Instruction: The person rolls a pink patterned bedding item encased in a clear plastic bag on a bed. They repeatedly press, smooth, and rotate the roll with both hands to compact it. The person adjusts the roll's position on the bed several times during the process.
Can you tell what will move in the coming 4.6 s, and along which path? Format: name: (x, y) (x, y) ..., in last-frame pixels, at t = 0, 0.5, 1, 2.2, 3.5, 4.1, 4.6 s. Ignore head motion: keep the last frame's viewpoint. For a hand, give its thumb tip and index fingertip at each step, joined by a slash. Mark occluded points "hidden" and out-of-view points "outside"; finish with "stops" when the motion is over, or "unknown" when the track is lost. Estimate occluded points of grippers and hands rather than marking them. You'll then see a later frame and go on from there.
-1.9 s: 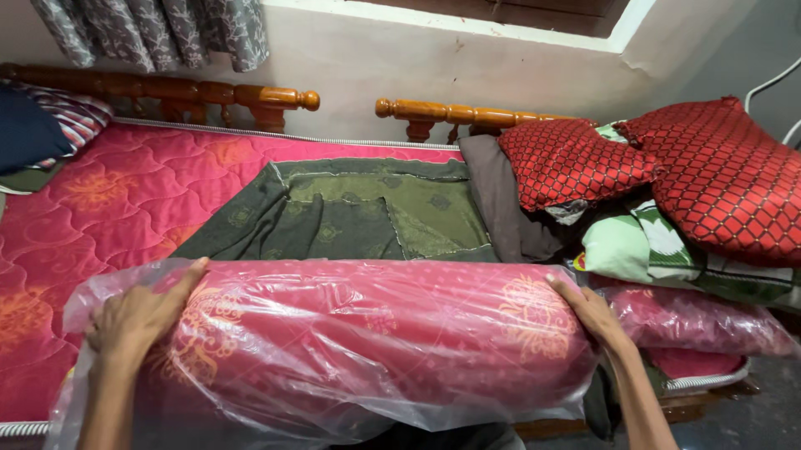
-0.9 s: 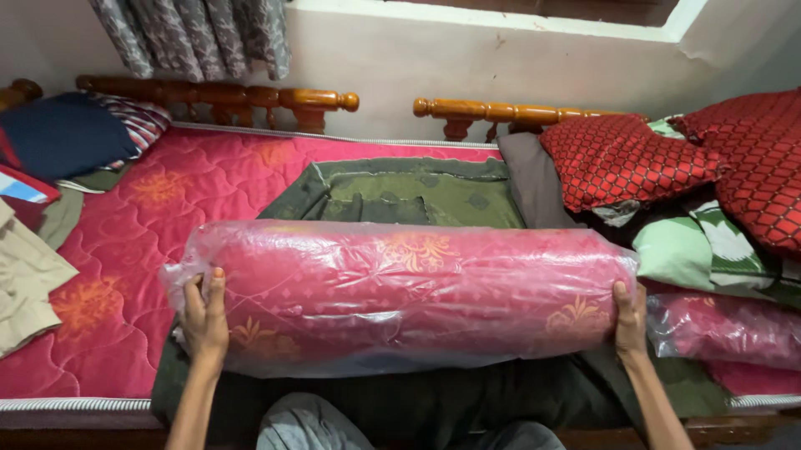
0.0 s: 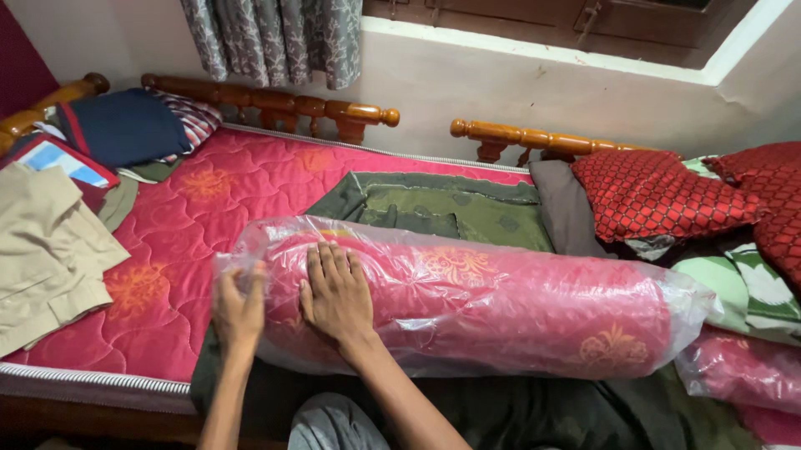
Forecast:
left hand: (261, 263)/(242, 265) (300, 265)/(306, 241) (305, 264)/(298, 240) (372, 263)/(364, 236) (426, 269)/(419, 242) (459, 246)/(459, 216) (460, 278)/(455, 249)
right hand: (303, 282)/(317, 248) (312, 281)/(321, 246) (335, 277)/(348, 234) (393, 258)/(405, 220) (456, 243)/(469, 199) (438, 280)/(447, 250) (592, 229)/(554, 209)

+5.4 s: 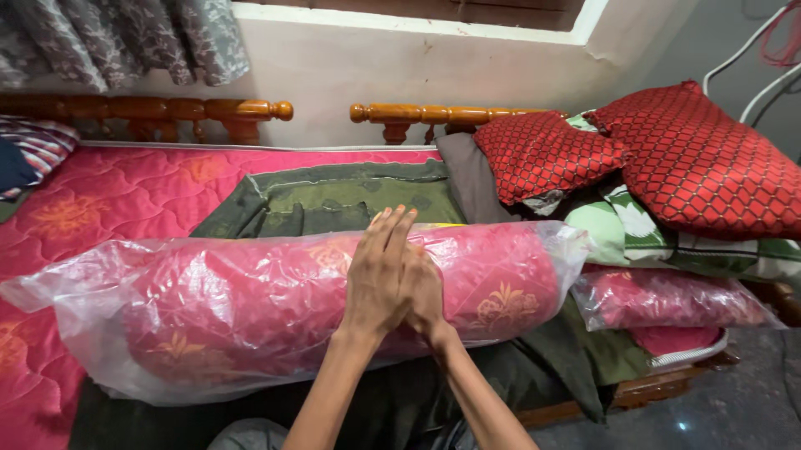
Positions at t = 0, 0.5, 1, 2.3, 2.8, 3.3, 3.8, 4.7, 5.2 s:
pink bolster roll in clear plastic bag: (350, 302) (352, 304) (346, 304) (339, 314) (335, 313) (338, 308) (344, 305) (340, 324) (342, 313)
left hand: (412, 255)/(406, 217) (416, 279)/(403, 247) (417, 286)/(402, 252) (452, 286)/(434, 247) (457, 279)/(450, 249) (464, 282)/(455, 251) (511, 268)/(500, 236) (493, 332)/(487, 288) (489, 319)/(486, 275)
right hand: (384, 272)/(388, 250) (518, 212)/(489, 192) (434, 266)/(434, 243) (464, 267)/(466, 245) (472, 266)/(470, 242) (509, 257)/(509, 234) (504, 269)/(504, 248) (517, 279)/(515, 258) (515, 272)/(516, 257)

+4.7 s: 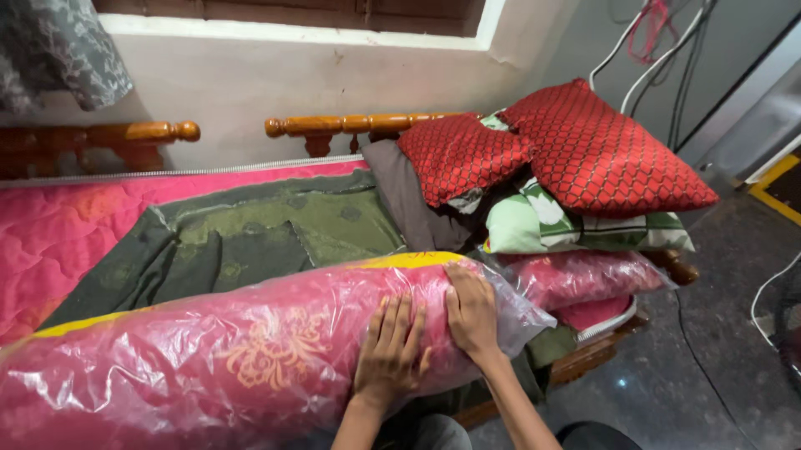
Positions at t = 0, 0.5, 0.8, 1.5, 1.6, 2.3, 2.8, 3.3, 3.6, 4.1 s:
pink bolster roll in clear plastic bag: (269, 356) (271, 344) (270, 345) (276, 349) (279, 362) (294, 335) (286, 328) (272, 330) stops
left hand: (429, 342)/(420, 298) (424, 329)/(417, 286) (277, 303)/(256, 272) (3, 348)/outside (5, 354)/outside (22, 350)/(26, 360) (19, 358)/(25, 374) (363, 271)/(358, 237) (427, 286)/(422, 254) (415, 288)/(409, 253)
right hand: (451, 284)/(448, 264) (448, 278)/(449, 262) (451, 283)/(458, 263) (470, 284)/(494, 281) (477, 284)/(490, 289) (505, 275)/(505, 272) (445, 264)/(455, 230) (434, 274)/(439, 246) (440, 277)/(443, 249) (421, 262)/(417, 235)

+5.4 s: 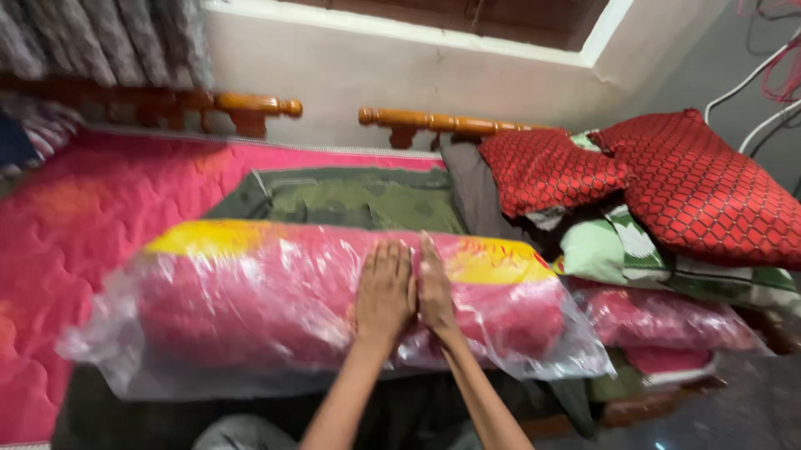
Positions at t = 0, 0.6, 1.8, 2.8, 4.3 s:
pink bolster roll in clear plastic bag: (348, 302) (348, 304) (361, 304) (356, 306) (365, 306)
left hand: (413, 279)/(402, 247) (368, 275)/(362, 243) (311, 265)/(302, 237) (304, 267)/(287, 238) (147, 233)/(139, 202)
right hand: (426, 270)/(424, 244) (396, 283)/(406, 249) (365, 277)/(373, 248) (325, 278)/(332, 249) (260, 286)/(269, 254)

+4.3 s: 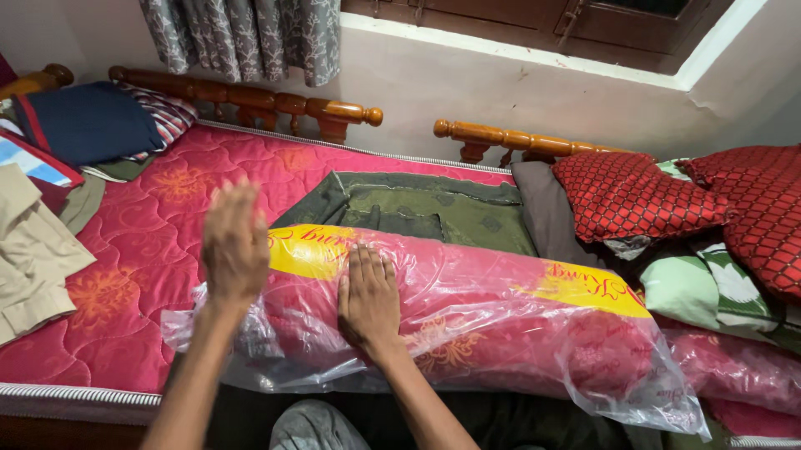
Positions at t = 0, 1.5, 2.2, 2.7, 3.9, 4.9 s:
pink bolster roll in clear plastic bag: (438, 312) (432, 312) (424, 320) (428, 324) (422, 328) (414, 321)
left hand: (262, 217)/(257, 189) (311, 237)/(314, 214) (295, 269)/(295, 245) (285, 217)/(278, 196) (302, 252)/(299, 235) (350, 265)/(347, 247)
right hand: (344, 278)/(355, 249) (309, 278)/(323, 246) (317, 249)/(333, 213) (319, 270)/(331, 244) (349, 272)/(357, 245) (408, 229)/(416, 200)

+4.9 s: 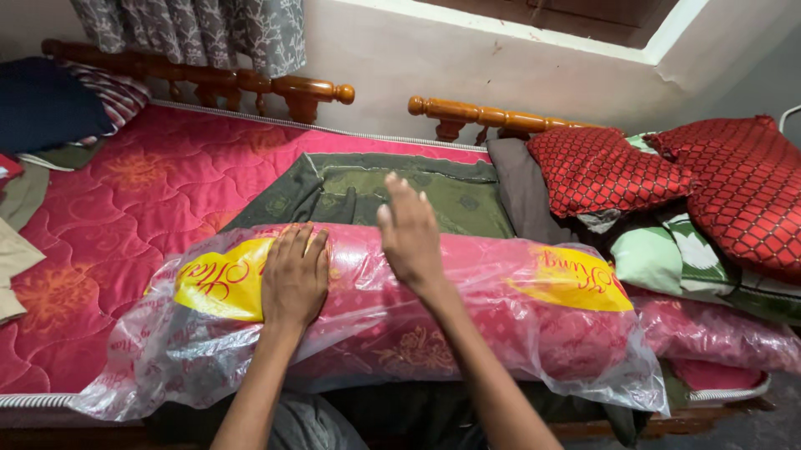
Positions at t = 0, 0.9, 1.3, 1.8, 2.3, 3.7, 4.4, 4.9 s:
pink bolster roll in clear plastic bag: (394, 306) (391, 305) (387, 306) (386, 305) (383, 302) (372, 302) (375, 311) (374, 312)
left hand: (326, 252)/(322, 233) (360, 237)/(364, 218) (377, 248)/(370, 227) (386, 241)/(375, 212) (407, 245)/(403, 218) (449, 250)/(446, 233) (465, 275)/(452, 245) (502, 244)/(497, 216)
right hand: (384, 213)/(391, 182) (366, 258)/(374, 233) (442, 192)/(446, 161) (409, 251)/(412, 233) (412, 256)/(417, 235) (462, 251)/(462, 234) (496, 262)/(495, 249) (495, 266)/(498, 254)

